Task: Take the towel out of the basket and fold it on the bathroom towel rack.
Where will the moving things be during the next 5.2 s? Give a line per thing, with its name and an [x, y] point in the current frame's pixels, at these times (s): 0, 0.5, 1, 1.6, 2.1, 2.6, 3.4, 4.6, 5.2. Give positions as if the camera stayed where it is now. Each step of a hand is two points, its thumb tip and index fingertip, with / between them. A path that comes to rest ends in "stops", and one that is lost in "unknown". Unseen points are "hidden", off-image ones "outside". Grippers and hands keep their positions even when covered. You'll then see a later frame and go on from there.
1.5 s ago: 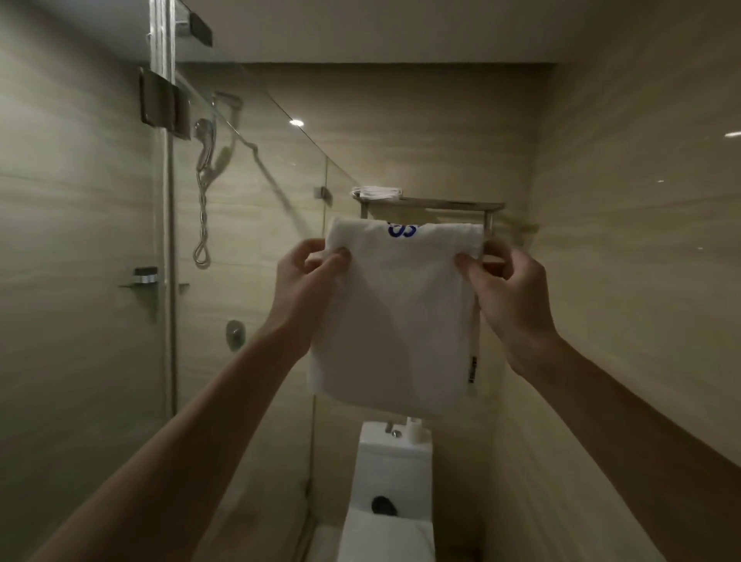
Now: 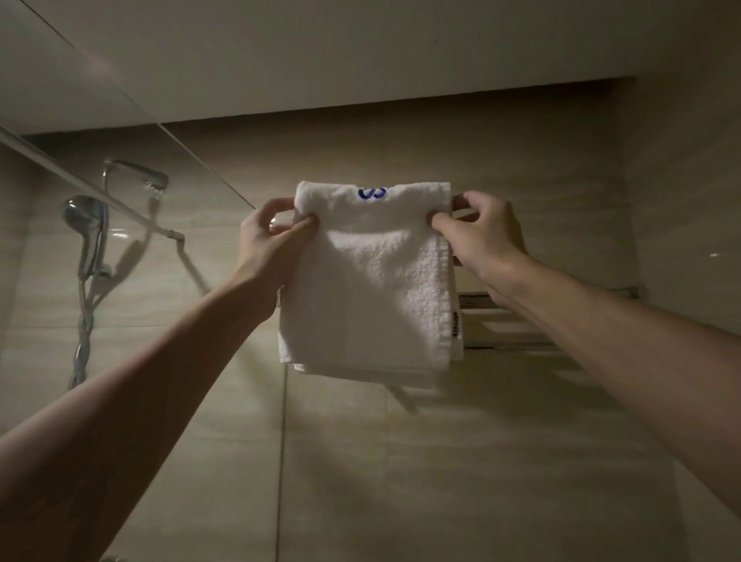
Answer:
small white towel with blue logo: [370, 278] [367, 216] [361, 226] [380, 245] [381, 262] [373, 280] [383, 293] hidden hidden
left hand: [313, 219]/[309, 206] [319, 177]/[312, 166] [322, 192]/[314, 186] [347, 225]/[341, 220] [351, 245]/[353, 245] [370, 272]/[362, 275] [409, 477]/[411, 441] outside unknown
right hand: [430, 213]/[434, 211] [404, 165]/[407, 163] [392, 184]/[395, 183] [402, 215]/[412, 212] [403, 233]/[403, 235] [371, 267]/[378, 279] [485, 467]/[472, 444] unknown

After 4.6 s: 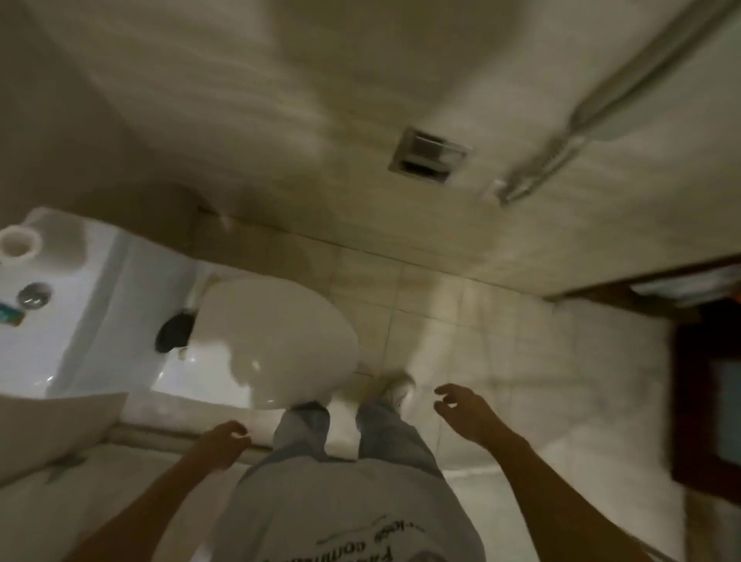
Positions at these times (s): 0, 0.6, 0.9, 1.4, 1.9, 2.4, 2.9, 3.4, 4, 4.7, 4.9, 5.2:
left hand: [247, 445]/[241, 439] [429, 364]/[426, 361] [537, 326]/[536, 325] [545, 280]/[537, 284] [677, 327]/[668, 328] outside outside outside outside outside outside outside
right hand: [435, 405]/[436, 396] [524, 503]/[521, 497] [555, 491]/[547, 489] [673, 454]/[667, 451] [631, 461]/[624, 461] outside outside outside outside outside outside outside

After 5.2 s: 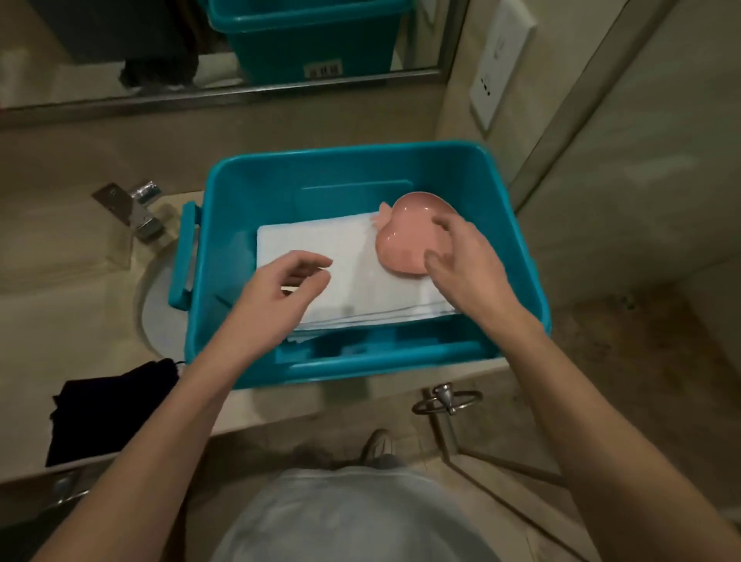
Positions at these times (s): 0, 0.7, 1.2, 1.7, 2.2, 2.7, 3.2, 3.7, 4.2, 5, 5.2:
large white folded towel: [353, 269] [353, 269] [355, 250] [359, 247] [364, 240] [352, 193] [331, 150] [333, 108] [305, 130] hidden hidden
pink fruit-shaped dish: [415, 234] [375, 311] stops
left hand: [327, 274]/[333, 266] [316, 244]/[304, 223] [321, 252]/[287, 232] [301, 252]/[284, 229] [289, 248]/[285, 231] [270, 191]/[255, 163] [233, 128]/[231, 115] [197, 70]/[195, 11] outside unknown
right hand: [433, 253]/[436, 219] [402, 209]/[395, 216] [398, 252]/[408, 212] [426, 245]/[413, 224] [435, 243]/[430, 222] [448, 171]/[446, 138] [452, 129]/[466, 115] [516, 81]/[555, 39] outside unknown

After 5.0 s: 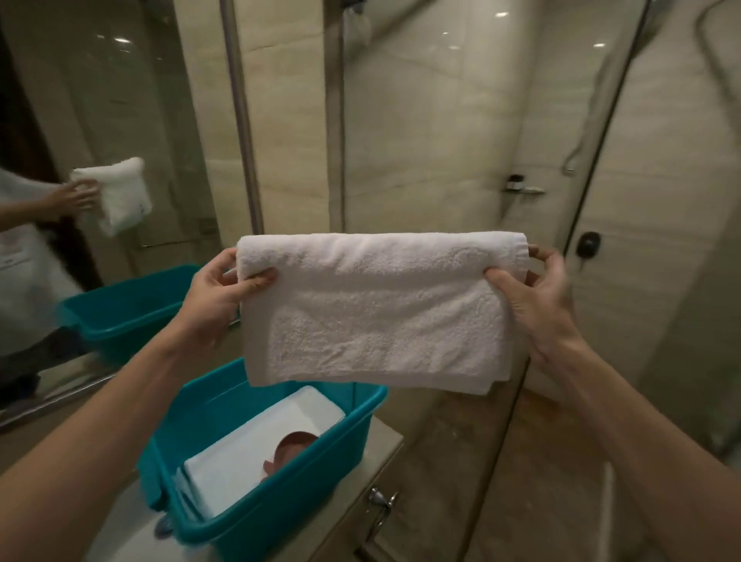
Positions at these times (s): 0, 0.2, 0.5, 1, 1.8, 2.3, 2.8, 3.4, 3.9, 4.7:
large white folded towel: [380, 309] [432, 338] [611, 443] hidden hidden hidden hidden outside outside outside
left hand: [274, 275]/[268, 251] [328, 283]/[329, 261] [458, 336]/[469, 306] outside unknown
right hand: [487, 269]/[517, 250] [578, 310]/[620, 290] outside unknown

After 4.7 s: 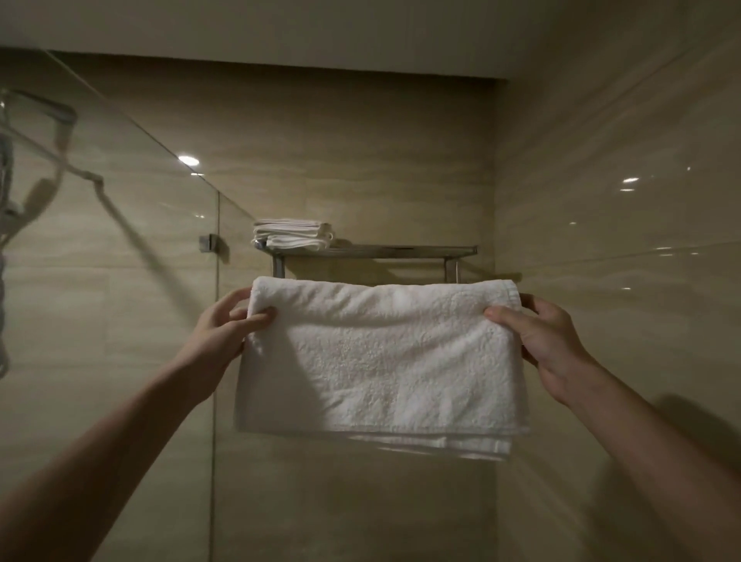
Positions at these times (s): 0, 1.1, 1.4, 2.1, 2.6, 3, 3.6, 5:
large white folded towel: [382, 362] [410, 227] [403, 231] [406, 237] [404, 237] [401, 237] [410, 237] hidden
left hand: [278, 316]/[274, 294] [353, 192]/[343, 186] [351, 204]/[342, 203] [384, 244]/[376, 223] [371, 241]/[376, 224] [345, 244]/[362, 230] [352, 319]/[350, 299] unknown
right hand: [484, 311]/[492, 298] [456, 201]/[460, 197] [441, 210]/[449, 207] [427, 250]/[427, 225] [430, 243]/[434, 233] [439, 241]/[437, 231] [420, 314]/[420, 301] outside

